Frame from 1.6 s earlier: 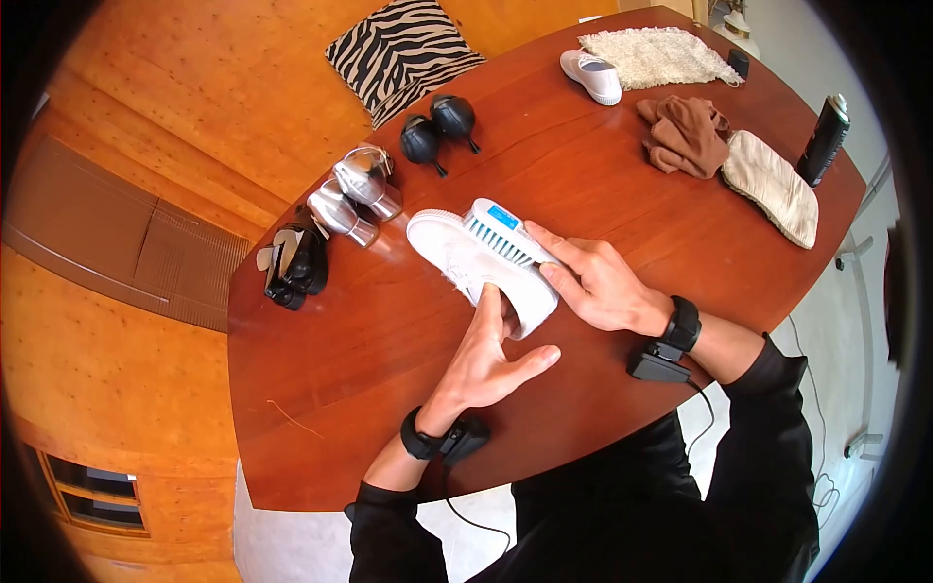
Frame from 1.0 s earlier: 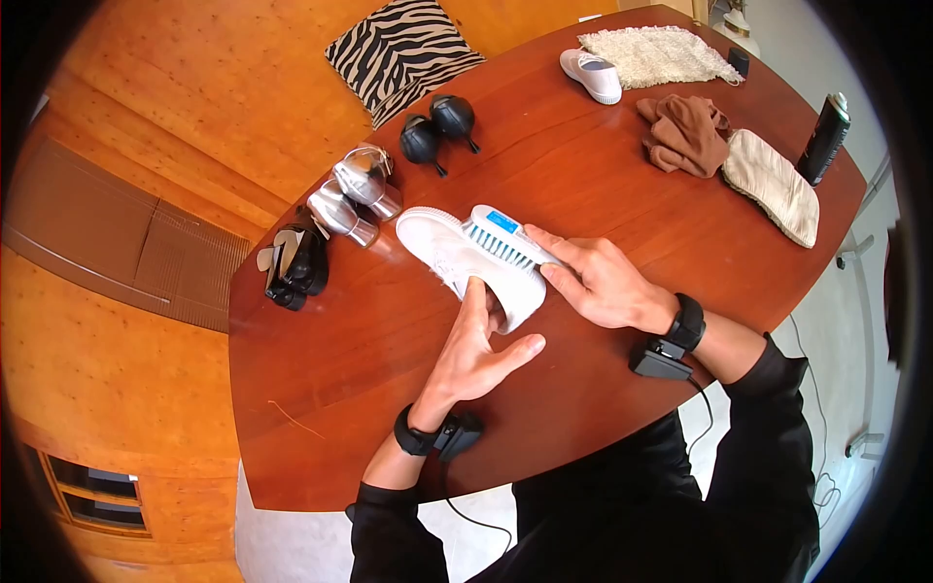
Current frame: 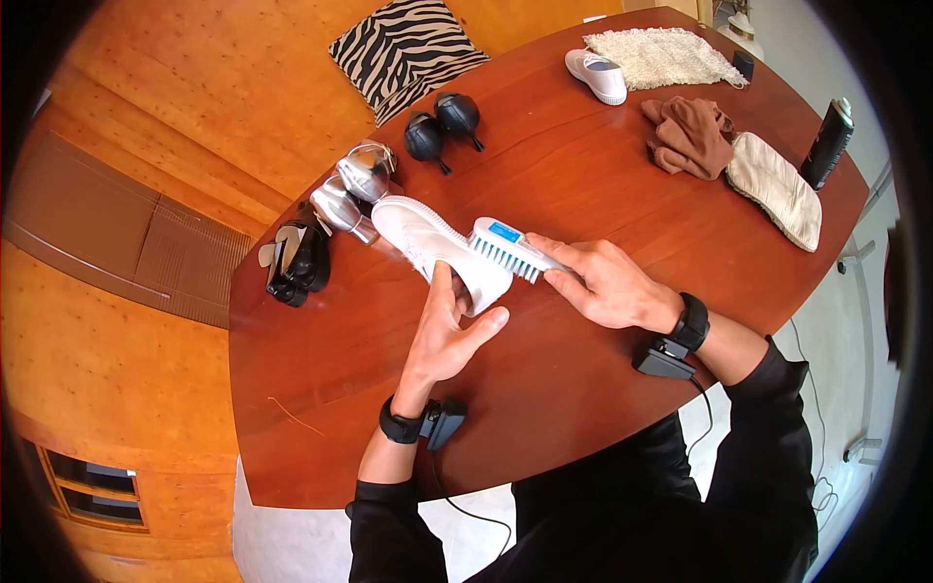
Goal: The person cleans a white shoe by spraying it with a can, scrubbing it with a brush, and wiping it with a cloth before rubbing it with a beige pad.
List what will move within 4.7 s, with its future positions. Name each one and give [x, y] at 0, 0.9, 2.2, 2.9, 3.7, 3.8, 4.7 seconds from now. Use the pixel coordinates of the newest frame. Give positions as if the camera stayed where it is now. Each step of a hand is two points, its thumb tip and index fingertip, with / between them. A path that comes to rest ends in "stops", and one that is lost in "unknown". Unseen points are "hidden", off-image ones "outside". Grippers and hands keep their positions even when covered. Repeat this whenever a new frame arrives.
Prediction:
white lace-up sneaker: [440, 249] [431, 246] [478, 266] [507, 281] [530, 293] [536, 292] [544, 290]
white and blue scrub brush: [516, 249] [516, 245] [519, 233] [520, 229] [526, 216] [530, 209] [539, 191]
left hand: [504, 312]/[472, 250] [504, 318]/[467, 248] [564, 367]/[525, 290] [586, 394]/[550, 318] [597, 413]/[570, 332] [600, 414]/[573, 334] [604, 418]/[576, 343]
right hand: [555, 276]/[534, 234] [553, 277]/[532, 228] [559, 270]/[539, 225] [561, 266]/[543, 221] [563, 256]/[549, 204] [565, 251]/[553, 197] [571, 238]/[562, 185]

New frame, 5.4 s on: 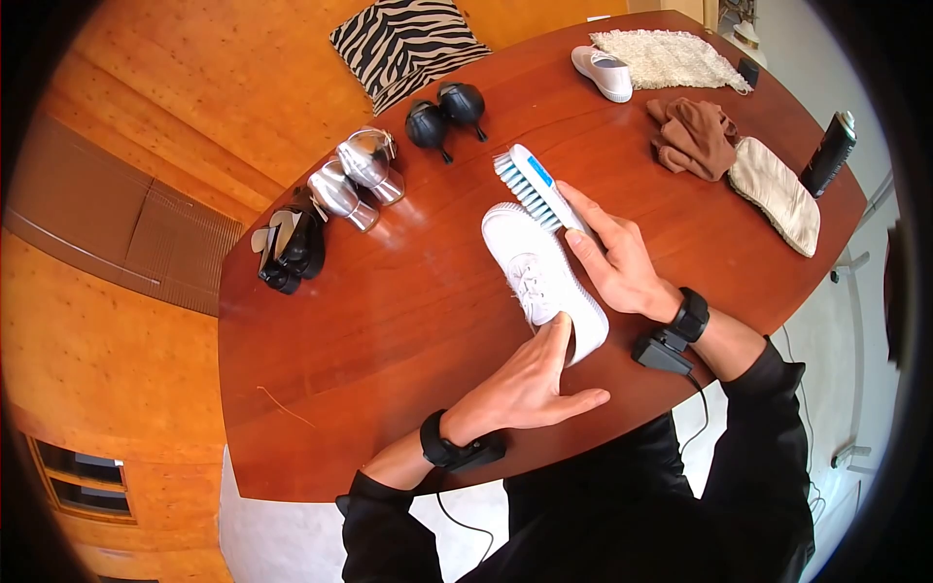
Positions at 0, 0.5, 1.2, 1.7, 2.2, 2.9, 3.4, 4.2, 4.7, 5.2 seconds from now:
white lace-up sneaker: [544, 278] [523, 271] [492, 256] [476, 249] [452, 241] [438, 234] [424, 229] [429, 233] [451, 241] [460, 248]
white and blue scrub brush: [539, 191] [531, 208] [525, 220] [523, 226] [523, 235] [521, 240] [520, 241] [520, 239] stops
left hand: [603, 396]/[571, 331] [594, 382]/[559, 309] [571, 354]/[531, 285] [556, 341]/[515, 277] [529, 324]/[491, 257] [506, 308]/[471, 251] [487, 299]/[456, 238] [492, 305]/[454, 232] [530, 332]/[492, 255] [549, 344]/[507, 272]
right hand: [572, 235]/[561, 186] [564, 245]/[553, 200] [560, 256]/[547, 208] [560, 261]/[543, 211] [559, 264]/[540, 217] [560, 268]/[540, 224] [557, 271]/[536, 225] [557, 271]/[537, 220] stops

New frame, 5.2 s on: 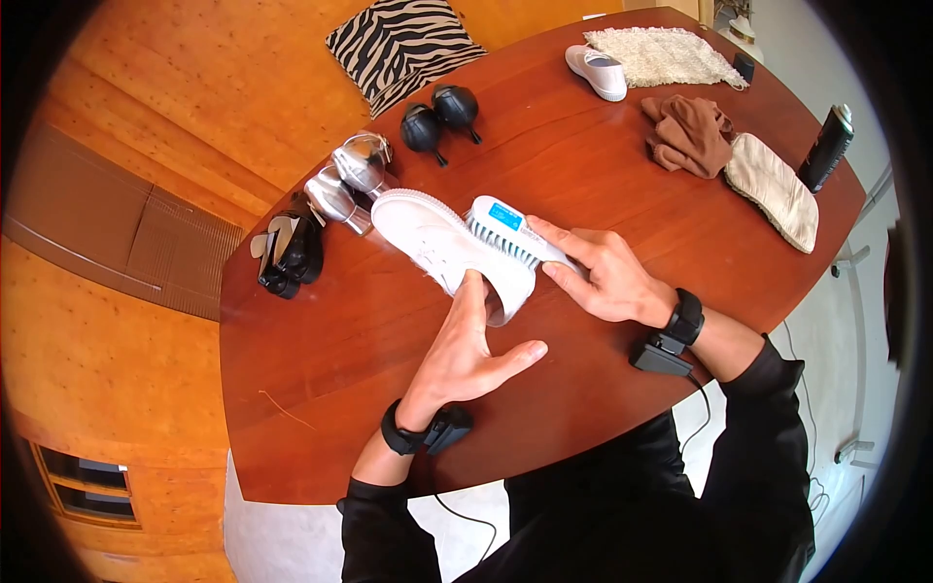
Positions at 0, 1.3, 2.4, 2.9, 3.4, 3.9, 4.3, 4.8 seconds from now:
white lace-up sneaker: [453, 252] [516, 283] [537, 288] [520, 279] [489, 265] [479, 258] [471, 253] [454, 244]
white and blue scrub brush: [515, 235] [518, 224] [531, 197] [524, 207] [519, 221] [516, 224] [516, 226] [515, 232]
left hand: [542, 346]/[501, 274] [590, 400]/[554, 321] [598, 412]/[571, 337] [593, 397]/[556, 327] [574, 372]/[531, 291] [567, 359]/[518, 279] [556, 350]/[511, 275] [535, 330]/[491, 255]
right hand: [554, 268]/[535, 218] [554, 263]/[539, 208] [565, 242]/[555, 187] [560, 250]/[549, 195] [555, 262]/[541, 210] [555, 263]/[536, 215] [554, 264]/[535, 217] [552, 270]/[535, 215]

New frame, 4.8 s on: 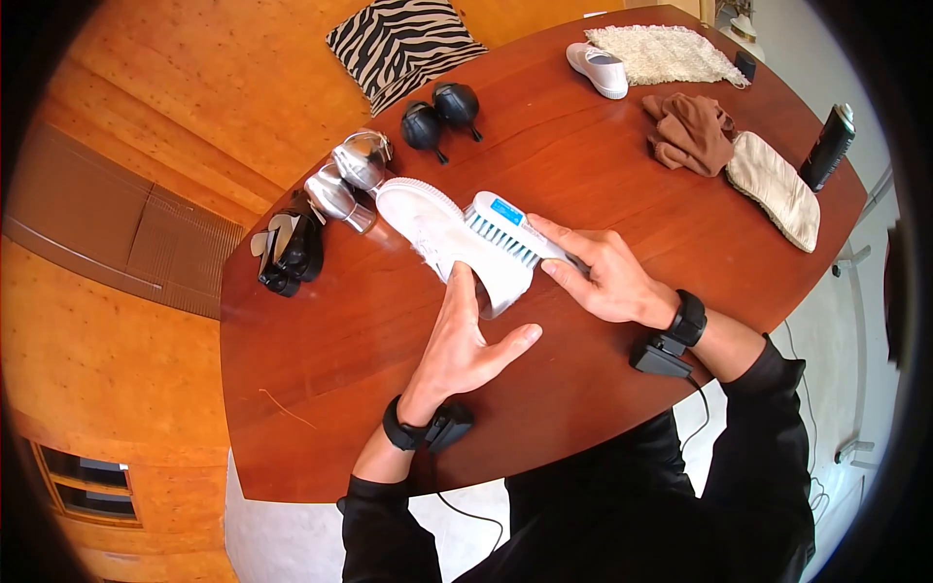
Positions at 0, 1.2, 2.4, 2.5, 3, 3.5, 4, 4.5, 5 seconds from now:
white lace-up sneaker: [453, 242] [421, 234] [454, 247] [459, 248] [483, 259] [513, 262] [508, 242] [516, 249] [515, 253]
white and blue scrub brush: [515, 230] [514, 241] [518, 234] [519, 231] [523, 224] [529, 200] [551, 167] stops
left hand: [534, 329]/[490, 253] [501, 305]/[462, 250] [545, 347]/[498, 272] [549, 351]/[504, 272] [568, 368]/[526, 299] [576, 382]/[539, 309] [546, 350]/[523, 286] [545, 356]/[528, 297] [558, 373]/[532, 291]
right hand: [551, 269]/[534, 213] [549, 275]/[532, 224] [551, 271]/[536, 216] [549, 270]/[536, 214] [550, 265]/[545, 204] [560, 246]/[554, 183] [578, 210]/[572, 161] [586, 196]/[575, 147] [588, 199]/[571, 153]

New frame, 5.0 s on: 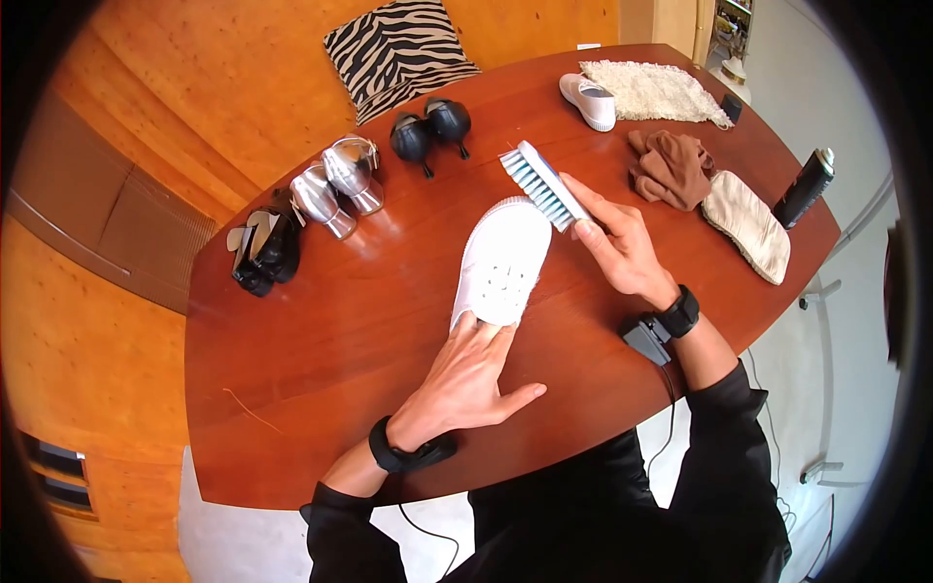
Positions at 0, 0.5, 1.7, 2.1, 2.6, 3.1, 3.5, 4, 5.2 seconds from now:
white lace-up sneaker: [500, 270] [477, 267] [506, 292] [503, 290] [453, 280] [451, 286] [448, 293] [458, 305] [440, 301]
white and blue scrub brush: [544, 188] [541, 207] [539, 230] [528, 238] [533, 227] [527, 234] [520, 247] [509, 263] [461, 259]
left hand: [535, 387]/[515, 307] [502, 368]/[480, 310] [520, 328]/[513, 304] [486, 273]/[505, 271] [436, 277]/[455, 265] [455, 293]/[467, 300] [472, 302]/[481, 300] [499, 324]/[501, 315] [487, 322]/[490, 316]
right hand: [576, 223]/[564, 179] [573, 236]/[556, 191] [570, 256]/[557, 214] [553, 270]/[540, 220] [557, 258]/[551, 209] [554, 261]/[541, 209] [552, 273]/[532, 222] [544, 288]/[521, 238] [494, 288]/[471, 235]

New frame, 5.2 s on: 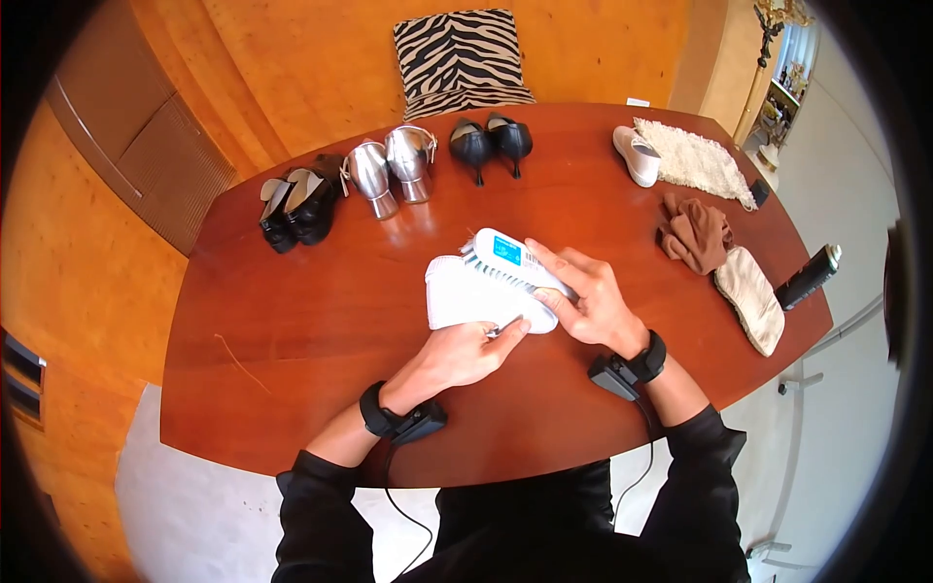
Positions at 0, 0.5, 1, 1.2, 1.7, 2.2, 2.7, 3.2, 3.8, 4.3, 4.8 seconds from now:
white lace-up sneaker: [481, 297] [465, 288] [456, 288] [456, 287] [460, 288] [456, 284] [449, 279] [450, 283] [447, 279] stops
white and blue scrub brush: [515, 264] [487, 249] [470, 239] [459, 239] [418, 238] [416, 236] [451, 230] [471, 241] [483, 251] [488, 253] [493, 252]
left hand: [522, 326]/[521, 323] [510, 313]/[512, 309] [497, 314]/[498, 299] [493, 318]/[494, 305] [493, 317]/[499, 301] [493, 310]/[488, 307] [496, 310]/[487, 311] [495, 315]/[497, 291] [489, 304]/[489, 292] [478, 293]/[472, 292] [473, 289]/[465, 290]
right hand: [536, 297]/[530, 245] [512, 286]/[502, 231] [501, 269]/[488, 215] [493, 268]/[474, 209] [462, 254]/[435, 208] [465, 256]/[434, 215] [486, 268]/[469, 214] [501, 277]/[492, 222] [511, 280]/[500, 231] [512, 280]/[500, 239] [519, 274]/[505, 238]

